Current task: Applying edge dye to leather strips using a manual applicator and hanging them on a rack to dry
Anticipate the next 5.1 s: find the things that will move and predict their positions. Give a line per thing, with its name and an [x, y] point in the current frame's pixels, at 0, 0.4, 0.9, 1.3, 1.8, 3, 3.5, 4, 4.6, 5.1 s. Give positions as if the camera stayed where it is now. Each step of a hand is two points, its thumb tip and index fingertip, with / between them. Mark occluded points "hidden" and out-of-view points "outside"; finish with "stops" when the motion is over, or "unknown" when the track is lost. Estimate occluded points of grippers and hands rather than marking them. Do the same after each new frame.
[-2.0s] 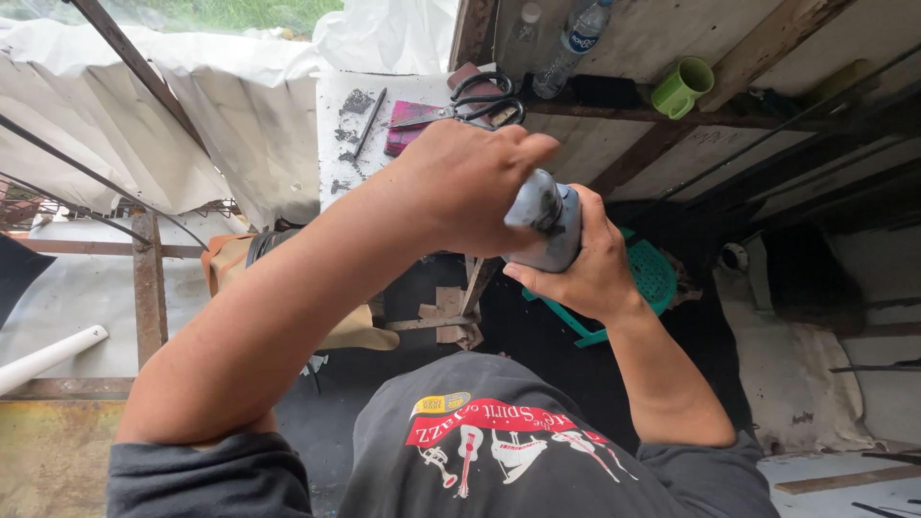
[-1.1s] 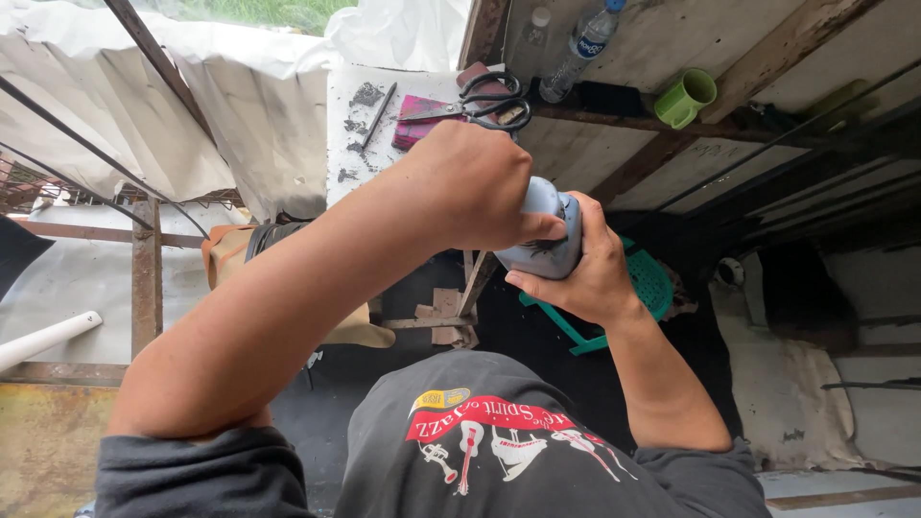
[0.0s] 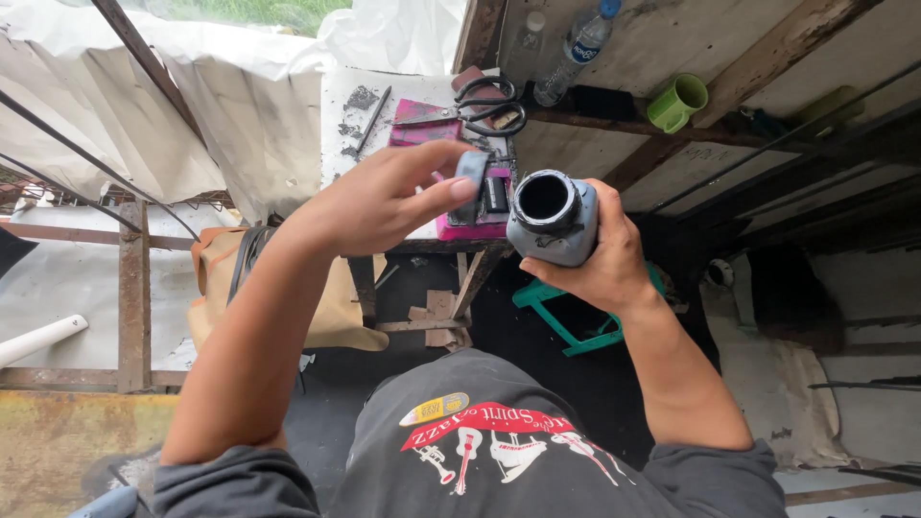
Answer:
blue-grey dye bottle: [554, 227] [570, 194] [555, 176] [558, 169] [562, 164] [560, 164] [536, 180] [534, 200] [530, 210] [531, 213]
blue-grey bottle cap: [471, 178] [374, 258] [347, 288] [344, 294] [345, 293] [350, 298] [381, 248] [426, 195] [432, 184] [443, 182]
left hand: [472, 181]/[477, 160] [356, 261]/[379, 238] [328, 289]/[347, 261] [323, 298]/[339, 272] [326, 296]/[342, 270] [334, 300]/[350, 276] [380, 272]/[363, 221] [432, 223]/[414, 162] [440, 214]/[420, 152] [451, 208]/[430, 146]
right hand: [525, 263]/[576, 185] [549, 221]/[585, 152] [535, 199]/[547, 138] [536, 191]/[538, 132] [534, 185]/[534, 131] [534, 182]/[538, 126] [520, 223]/[553, 140] [506, 232]/[546, 153] [502, 241]/[539, 165] [504, 245]/[536, 167]

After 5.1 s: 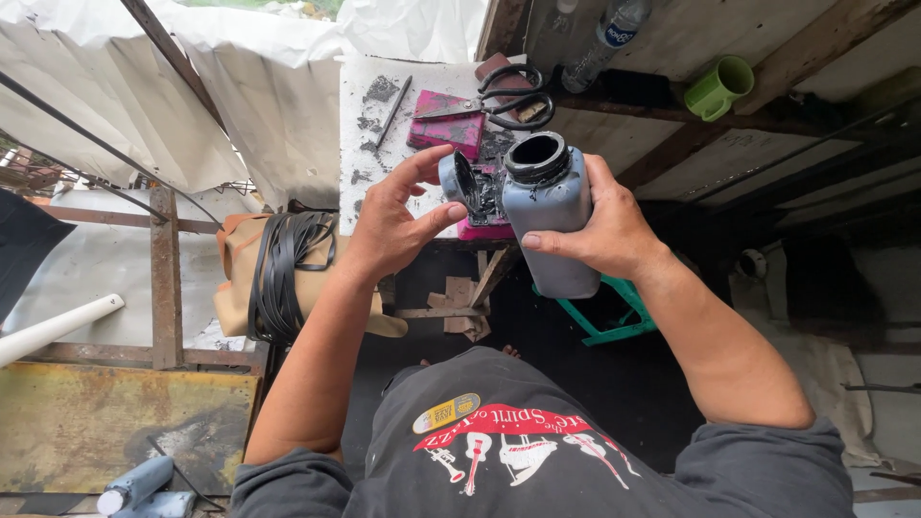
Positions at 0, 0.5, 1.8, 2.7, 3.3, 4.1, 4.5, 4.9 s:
blue-grey dye bottle: [551, 213] [547, 228] [566, 260] [612, 265] [619, 273] [633, 295] [654, 300] [694, 305]
blue-grey bottle cap: [459, 181] [479, 169] [573, 229] [630, 232] [635, 247] [655, 266] [674, 275] [705, 275]
left hand: [467, 209]/[446, 144] [487, 196]/[473, 131] [599, 270]/[607, 192] [620, 266]/[670, 216] [625, 266]/[679, 226] [668, 290]/[685, 244] [686, 303]/[702, 248] [733, 343]/[796, 276]
right hand: [522, 247]/[558, 163] [517, 265]/[556, 177] [543, 300]/[591, 220] [584, 298]/[645, 228] [591, 304]/[647, 233] [607, 328]/[660, 256] [625, 331]/[682, 261] [672, 326]/[727, 272]

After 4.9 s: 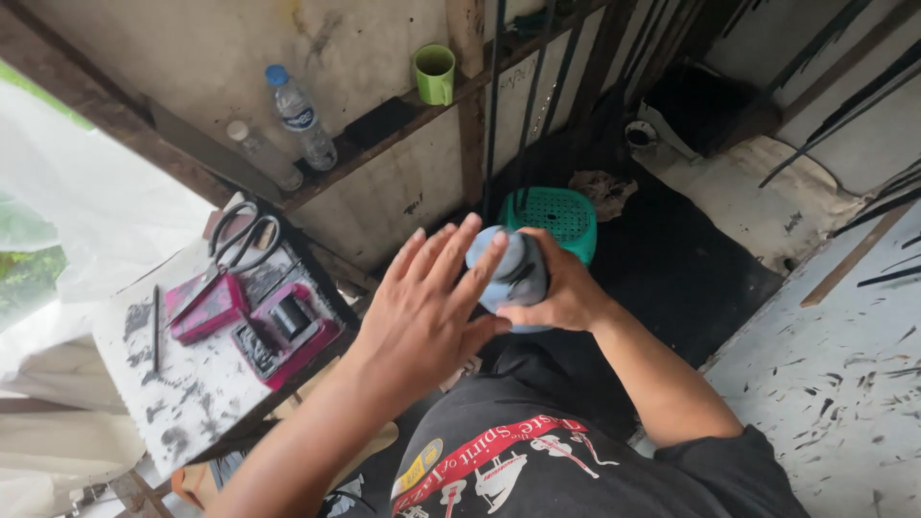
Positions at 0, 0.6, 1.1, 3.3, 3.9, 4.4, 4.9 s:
blue-grey dye bottle: [518, 278] [646, 91] [592, 22] [507, 32] stops
blue-grey bottle cap: [497, 255] [659, 49] outside outside hidden hidden hidden
pink roller dye applicator with hinged lid: [283, 332] [283, 332] [283, 332] [283, 332] [283, 332] [283, 332] [301, 343]
left hand: [509, 327]/[500, 242] [495, 284]/[478, 257] [507, 296]/[485, 289] [528, 420]/[519, 428] [430, 417]/[432, 418] outside [344, 400]/[277, 371]
right hand: [504, 316]/[514, 237] [636, 92]/[675, 52] [589, 24]/outside [598, 88]/[587, 83] unknown

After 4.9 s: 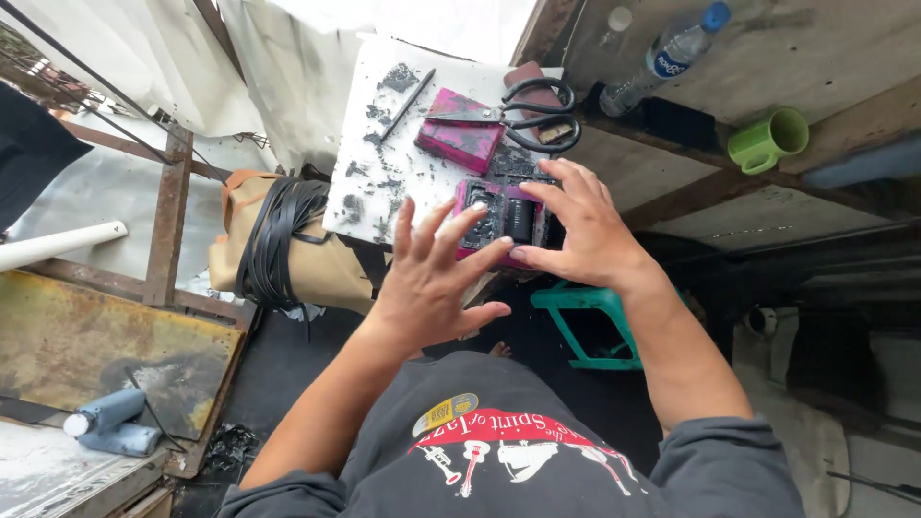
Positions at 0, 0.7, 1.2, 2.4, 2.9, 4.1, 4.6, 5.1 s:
black leather strip: hidden hidden hidden [277, 248] [279, 248] [392, 320] [361, 347] [370, 356]
left hand: [508, 306]/[511, 240] [496, 287]/[476, 231] [493, 287]/[470, 235] [313, 252]/[296, 248] [303, 251]/[296, 252] [274, 299]/[293, 294] [225, 331]/[245, 319] [78, 342]/[95, 327]
right hand: [515, 259]/[521, 187] [513, 260]/[519, 192] [512, 260]/[518, 191] [586, 457]/[586, 458] [578, 434]/[576, 426] [504, 337]/[512, 343] unknown

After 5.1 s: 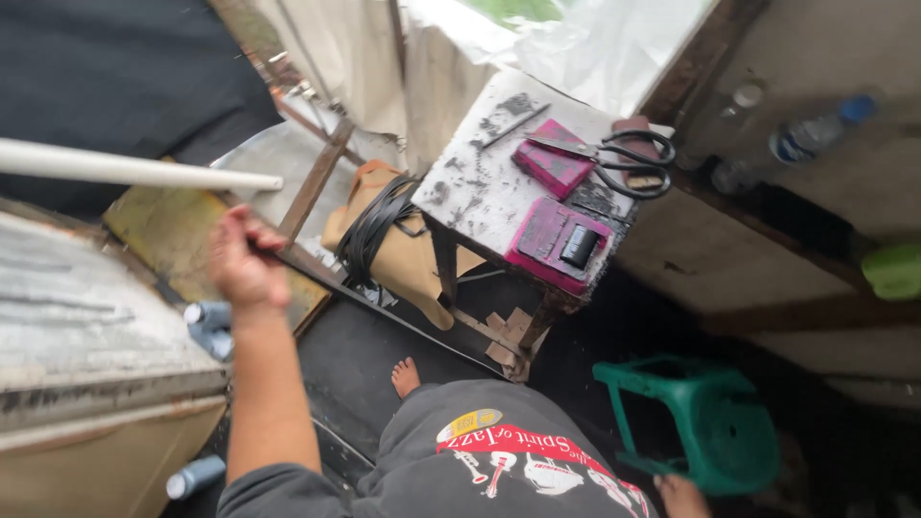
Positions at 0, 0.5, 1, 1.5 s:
black leather strip: [417, 331] [468, 335] [533, 298] [512, 235]
left hand: [228, 217]/[241, 212] [335, 273]/[327, 253] [494, 319]/[512, 291] [458, 257]/[458, 235]
right hand: [653, 468]/[653, 478] [596, 383]/[593, 364] [588, 291]/[586, 276] [623, 247]/[630, 241]

